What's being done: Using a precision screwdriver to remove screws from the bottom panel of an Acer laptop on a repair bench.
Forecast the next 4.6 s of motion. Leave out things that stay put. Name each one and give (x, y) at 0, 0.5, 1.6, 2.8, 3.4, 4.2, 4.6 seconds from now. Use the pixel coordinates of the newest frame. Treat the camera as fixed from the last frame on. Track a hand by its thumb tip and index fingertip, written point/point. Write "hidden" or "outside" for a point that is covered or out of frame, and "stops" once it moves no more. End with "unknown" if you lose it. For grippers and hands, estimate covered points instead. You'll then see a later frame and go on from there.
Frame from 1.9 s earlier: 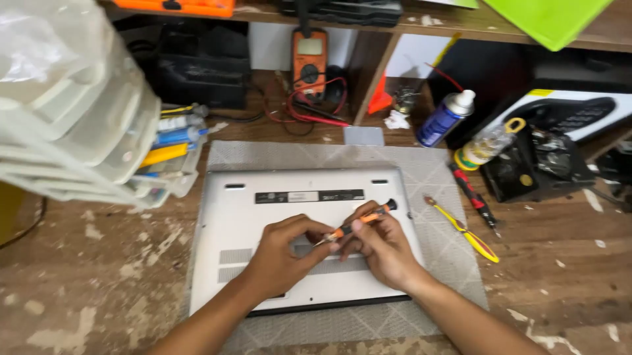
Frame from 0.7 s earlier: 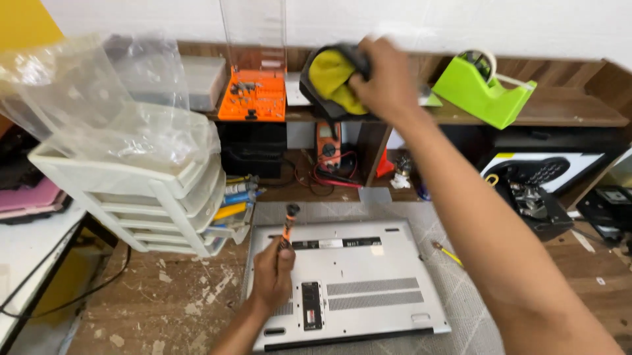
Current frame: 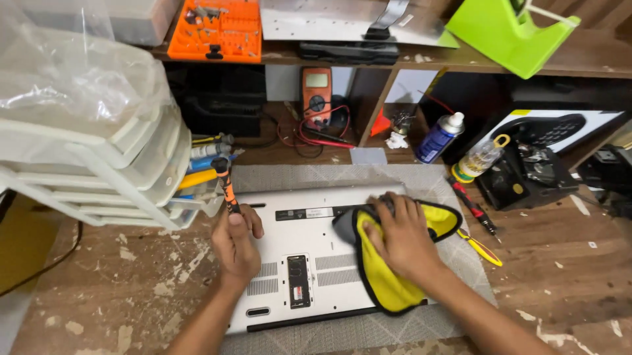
orange and black precision screwdriver: (229, 192) (183, 207) (234, 211) (257, 220) (292, 188) (284, 187) (341, 225)
yellow and grey microfiber cloth: (395, 254) (311, 229) (383, 287) (342, 257) (370, 229) (307, 13) (315, 74)
left hand: (233, 215)/(258, 232) (186, 230)/(216, 240) (233, 236)/(240, 241) (256, 239)/(255, 245) (292, 201)/(297, 217) (285, 206)/(288, 220) (339, 236)/(325, 243)
right hand: (367, 226)/(371, 200) (279, 217)/(295, 192) (358, 309)/(344, 291) (311, 263)/(302, 241) (345, 216)/(347, 185) (267, 36)/outside (352, 226)/(351, 213)

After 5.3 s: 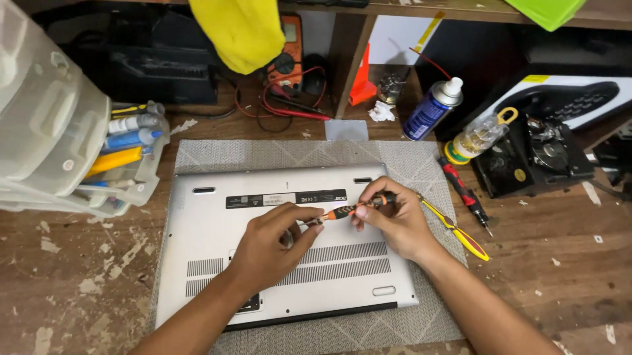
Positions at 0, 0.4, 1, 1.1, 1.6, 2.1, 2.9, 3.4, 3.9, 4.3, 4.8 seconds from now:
orange and black precision screwdriver: (350, 210) (352, 214) (353, 212) (354, 211) (355, 206) (356, 205) (383, 200) (409, 187) (418, 196) hidden hidden
left hand: (314, 229)/(322, 214) (321, 239)/(324, 219) (323, 241)/(321, 215) (322, 240)/(316, 217) (311, 228)/(309, 225) (313, 229)/(311, 224) unknown
right hand: (356, 213)/(360, 203) (357, 215)/(365, 203) (358, 211)/(368, 203) (360, 210)/(370, 203) (364, 205)/(371, 196) (364, 204)/(370, 194) (380, 182)/(383, 157) (406, 184)/(405, 154) (412, 194)/(406, 166) (405, 200)/(401, 173) (397, 200)/(389, 180)

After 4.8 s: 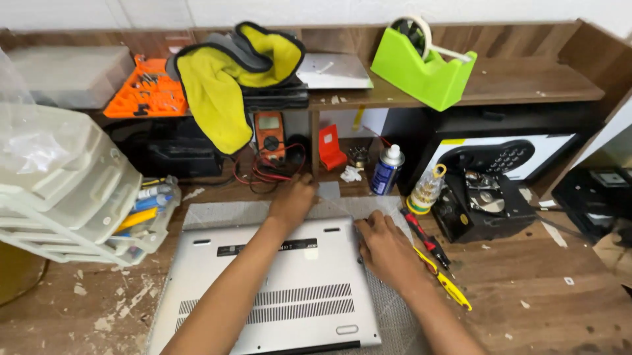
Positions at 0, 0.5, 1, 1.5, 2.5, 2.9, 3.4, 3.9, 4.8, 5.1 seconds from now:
small silver laptop cover panel: (326, 190) (324, 190) (326, 191) (330, 205) (235, 232) (228, 237) (240, 258) (234, 278) (226, 289) (221, 310)
left hand: (317, 199)/(316, 190) (315, 198)/(319, 185) (328, 195)/(322, 184) (330, 213)/(323, 196) (217, 244)/(234, 228) (211, 249)/(230, 233) (198, 242)/(218, 226) (223, 297)/(230, 267) (219, 287)/(224, 290) (200, 266)/(216, 262)
right hand: (364, 246)/(356, 229) (363, 247)/(357, 230) (364, 248)/(357, 229) (364, 249)/(358, 229) outside (241, 243)/(230, 239) (265, 270)/(269, 282) (261, 268)/(266, 276) (232, 322)/(235, 271) (235, 342)/(225, 286)

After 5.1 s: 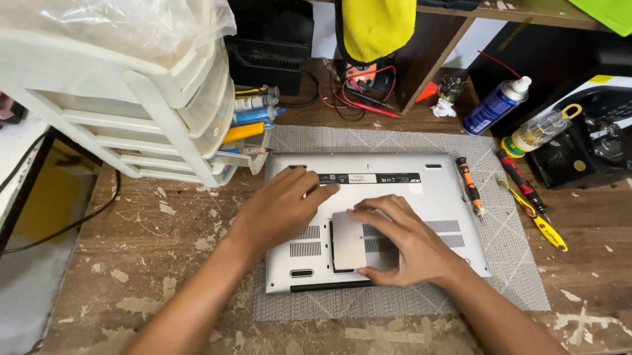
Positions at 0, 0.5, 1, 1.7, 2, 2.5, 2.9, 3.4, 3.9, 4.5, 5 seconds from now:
orange and black precision screwdriver: (469, 185) (469, 185) (469, 185) (469, 185) (469, 185) (469, 185) (469, 185) (469, 185) (468, 182) (460, 181) (411, 199)
small silver laptop cover panel: (349, 241) (342, 246) (341, 245) (342, 245) (343, 247) (343, 247) (346, 252) (349, 257) (345, 246) stops
left hand: (313, 195)/(331, 191) (331, 225)/(334, 193) (331, 239)/(339, 188) (333, 242)/(333, 226) (342, 252)/(335, 233) (347, 244)/(343, 236) (350, 238)/(346, 232) (362, 246)/(376, 229) (419, 242)/(428, 207) (433, 239)/(434, 209) (355, 238)/(369, 213)
right hand: (361, 271)/(349, 217) (355, 277)/(343, 223) (355, 277)/(340, 222) (356, 271)/(346, 223) (353, 269)/(349, 235) (353, 265)/(360, 263) (353, 250)/(359, 249) (379, 244)/(379, 233) (461, 197)/(468, 183) (464, 199)/(463, 189) (406, 215)/(407, 189)

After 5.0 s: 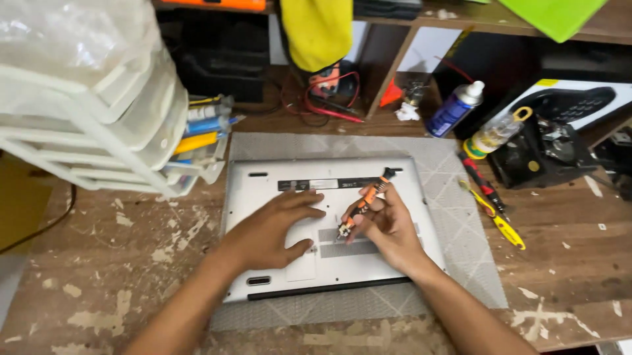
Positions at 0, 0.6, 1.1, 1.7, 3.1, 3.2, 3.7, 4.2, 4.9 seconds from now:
orange and black precision screwdriver: (363, 203) (343, 223) (329, 236) (317, 240) (322, 242) (318, 240) (313, 242) (319, 235) (316, 237)
left hand: (308, 244)/(323, 218) (304, 252)/(320, 216) (303, 253)/(321, 215) (305, 252)/(322, 214) (307, 250)/(321, 205) (306, 252)/(320, 207) (307, 255)/(322, 201) stops
right hand: (358, 219)/(361, 194) (337, 241)/(367, 197) (329, 251)/(341, 215) (317, 258)/(325, 227) (318, 255)/(335, 236) (316, 254)/(329, 232) (315, 255)/(322, 237) (312, 252)/(328, 228) (315, 250)/(323, 229)

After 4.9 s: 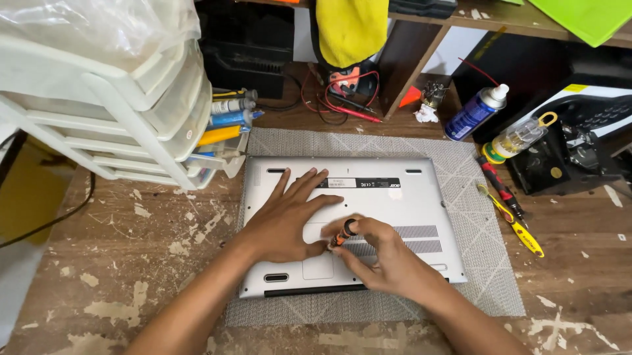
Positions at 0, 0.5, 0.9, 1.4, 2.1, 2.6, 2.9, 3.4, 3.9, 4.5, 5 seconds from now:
orange and black precision screwdriver: (342, 236) (340, 237) (342, 235) (340, 239) (340, 240) (364, 232) (379, 222) (378, 225) (376, 225) (356, 235) (346, 241)
left hand: (328, 251)/(342, 201) (331, 251)/(343, 202) (330, 251)/(342, 203) (326, 252)/(341, 204) (325, 252)/(340, 208) (330, 246)/(341, 207) (334, 252)/(340, 204) (331, 239)/(340, 204) stops
right hand: (337, 248)/(350, 227) (333, 250)/(348, 226) (328, 250)/(354, 228) (327, 251)/(347, 234) (335, 251)/(342, 231) (357, 247)/(390, 216) (371, 232)/(408, 200) (369, 235)/(404, 203) (367, 235)/(399, 204) (350, 250)/(375, 213) (346, 252)/(357, 223)

